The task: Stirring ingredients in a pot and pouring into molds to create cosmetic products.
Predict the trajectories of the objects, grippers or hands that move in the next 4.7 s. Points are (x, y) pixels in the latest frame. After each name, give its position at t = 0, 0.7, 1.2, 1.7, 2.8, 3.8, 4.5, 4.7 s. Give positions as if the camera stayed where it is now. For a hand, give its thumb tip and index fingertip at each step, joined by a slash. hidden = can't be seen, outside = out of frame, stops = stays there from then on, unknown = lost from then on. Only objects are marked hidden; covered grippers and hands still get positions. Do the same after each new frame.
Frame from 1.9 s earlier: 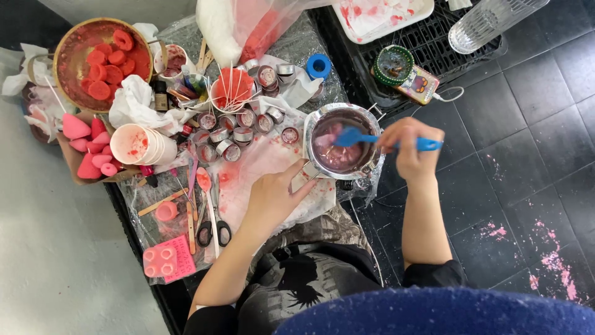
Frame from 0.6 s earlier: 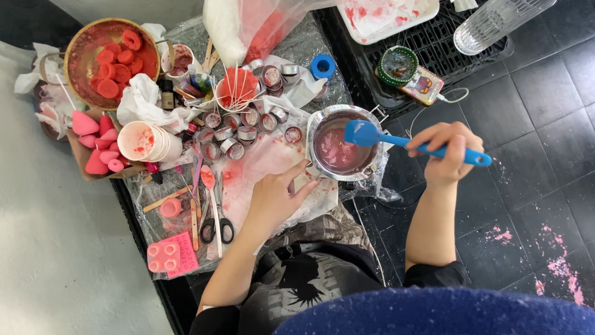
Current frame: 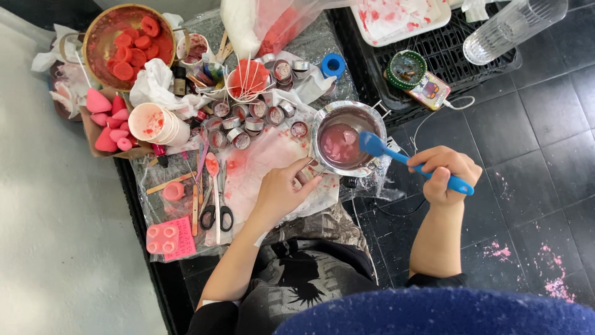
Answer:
steel melting pot with wire handle: (349, 138) (287, 144) (156, 191) (123, 211) (116, 199) stops
blue silicone spatula: (409, 162) (345, 152) (204, 166) (169, 184) (172, 181) (165, 174) stops
left hand: (319, 181)/(311, 160) (276, 207)/(258, 207) (171, 245)/(162, 259) (150, 259)/(138, 272) (146, 241)/(140, 257) (141, 243)/(138, 260) stops
right hand: (441, 162)/(426, 166) (385, 152)/(373, 144) (228, 157)/(226, 152) (188, 170)/(185, 168) (184, 174)/(183, 172) (170, 159)/(170, 158) stops

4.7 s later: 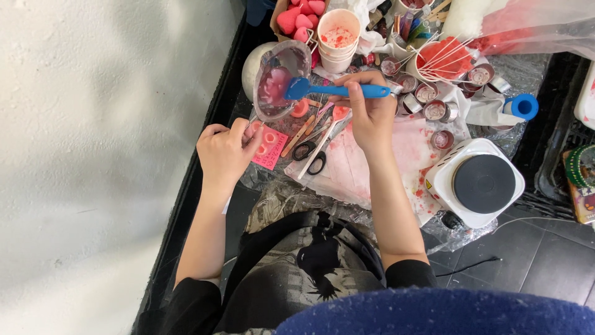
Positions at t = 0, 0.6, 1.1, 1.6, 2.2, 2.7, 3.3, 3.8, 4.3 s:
steel melting pot with wire handle: (276, 79) (276, 78) (276, 77) (276, 77) (273, 76) (266, 79) (234, 99) (235, 100) (238, 101)
blue silicone spatula: (334, 89) (335, 89) (336, 88) (338, 88) (335, 90) (330, 92) (291, 103) stops
left hand: (259, 124)/(247, 135) (258, 124)/(245, 134) (258, 123)/(245, 133) (257, 123)/(244, 134) (256, 125)/(241, 134) (249, 127)/(234, 138) (219, 147)/(205, 156) (222, 148)/(208, 158) (224, 148)/(210, 160)
right hand: (353, 82)/(349, 82) (355, 81)/(350, 81) (357, 81)/(352, 79) (359, 81)/(354, 80) (358, 83)/(353, 82) (353, 85)/(348, 83) (310, 94)/(304, 94) (310, 98)/(307, 97) (311, 99)/(308, 99)

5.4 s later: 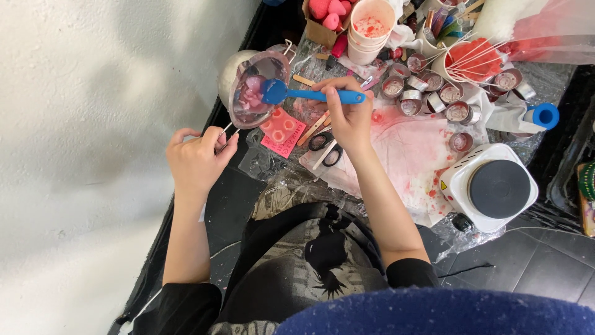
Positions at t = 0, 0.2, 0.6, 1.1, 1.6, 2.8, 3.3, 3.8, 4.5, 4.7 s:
steel melting pot with wire handle: (254, 87) (253, 88) (253, 86) (267, 95) (271, 98) (269, 97) (270, 98) (262, 99) (260, 111) (261, 111)
blue silicone spatula: (311, 95) (310, 94) (312, 94) (326, 106) (329, 108) (329, 107) (329, 107) (321, 108) (316, 116) (316, 116)
left hand: (235, 134)/(220, 144) (235, 133)/(220, 143) (234, 133)/(219, 142) (244, 140)/(230, 148) (246, 143)/(232, 151) (246, 142)/(231, 153) (246, 142)/(233, 151) (240, 145)/(226, 154) (237, 156)/(224, 166) (238, 156)/(225, 166)
right hand: (329, 88)/(325, 90) (329, 88)/(326, 89) (331, 86)/(325, 89) (348, 101)/(343, 101) (353, 103)/(348, 103) (353, 101)/(349, 101) (353, 100)/(349, 101) (344, 103)/(341, 104) (339, 111)/(335, 111) (338, 112)/(333, 112)

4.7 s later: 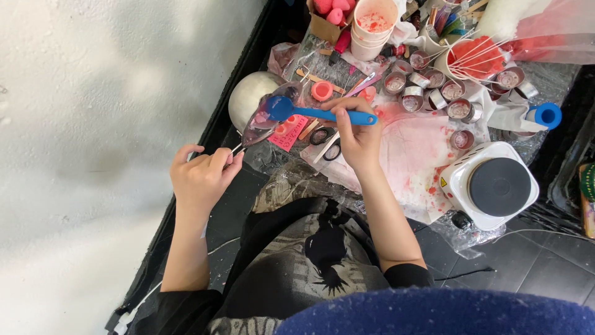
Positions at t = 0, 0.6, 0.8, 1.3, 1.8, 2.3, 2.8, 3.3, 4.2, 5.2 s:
steel melting pot with wire handle: (263, 106) (264, 106) (263, 105) (265, 106) (259, 103) (248, 96) (249, 94) (255, 96) (257, 98) (253, 98)
blue silicone spatula: (318, 113) (320, 113) (320, 111) (321, 112) (318, 105) (303, 95) (305, 96) (309, 102) (310, 107) (305, 105)
left hand: (239, 151)/(226, 161) (239, 151)/(227, 161) (240, 151)/(227, 162) (238, 150)/(226, 162) (235, 147)/(221, 157) (226, 141)/(212, 150) (227, 140)/(214, 151) (228, 141)/(216, 153) (230, 143)/(217, 160) (228, 142)/(214, 152)
right hand: (340, 109)/(335, 109) (343, 108)/(338, 108) (344, 107)/(339, 107) (344, 108)/(339, 108) (339, 97)/(335, 99) (325, 85)/(319, 87) (327, 89)/(323, 90) (328, 97)/(324, 98) (323, 102)/(321, 101) (324, 100)/(320, 100)

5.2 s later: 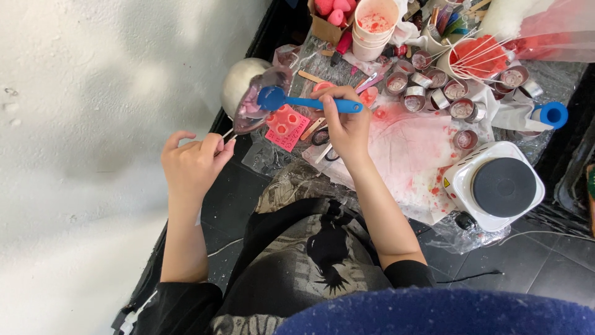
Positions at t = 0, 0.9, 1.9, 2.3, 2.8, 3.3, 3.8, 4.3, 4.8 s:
steel melting pot with wire handle: (256, 95) (241, 83) (236, 82) (232, 79) (237, 75) (251, 74) (357, 122) (398, 145) (414, 151)
blue silicone spatula: (308, 102) (313, 101) (318, 98) (336, 106) (331, 114) (349, 114) (417, 144) (434, 142) (445, 143)
left hand: (232, 139)/(217, 148) (225, 132)/(207, 139) (224, 131)/(209, 138) (221, 130)/(206, 139) (224, 126)/(208, 135) (233, 125)/(217, 133) (321, 167)/(307, 165) (359, 185)/(347, 179) (348, 178)/(342, 153)
right hand: (327, 97)/(322, 97) (340, 96)/(333, 97) (351, 101)/(346, 98) (380, 104)/(370, 105) (374, 110)/(364, 111) (403, 115)/(391, 114) (460, 154)/(455, 151) (458, 147)/(476, 133) (458, 152)/(494, 147)

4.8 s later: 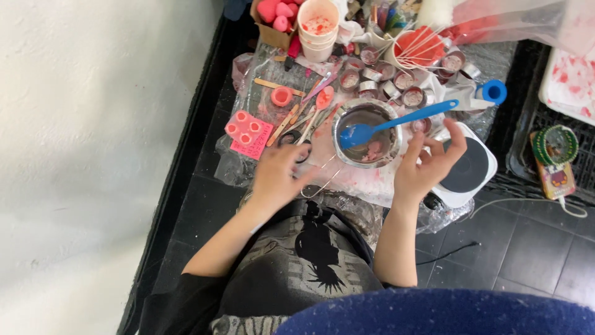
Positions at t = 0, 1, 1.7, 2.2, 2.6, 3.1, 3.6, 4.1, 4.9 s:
pink four-cavity silicone mold: (243, 128) (251, 127) (369, 138) (371, 145) (374, 145) (382, 138) (387, 145) (379, 151) (376, 142)
left hand: (318, 173)/(309, 150) (265, 142)/(229, 100) (376, 160)/(362, 96) (356, 157)/(355, 107) (357, 150)/(357, 107) (362, 141)/(365, 102) (367, 151)/(368, 106) (360, 155)/(360, 108) (356, 143)/(360, 98)
right hand: (418, 133)/(449, 123) (375, 146)/(380, 139) (374, 155)/(383, 140) (379, 160)/(382, 142) (377, 160)/(385, 145) (389, 155)/(399, 137) (393, 159)/(401, 148) (383, 166)/(387, 155) (378, 158)/(386, 145)

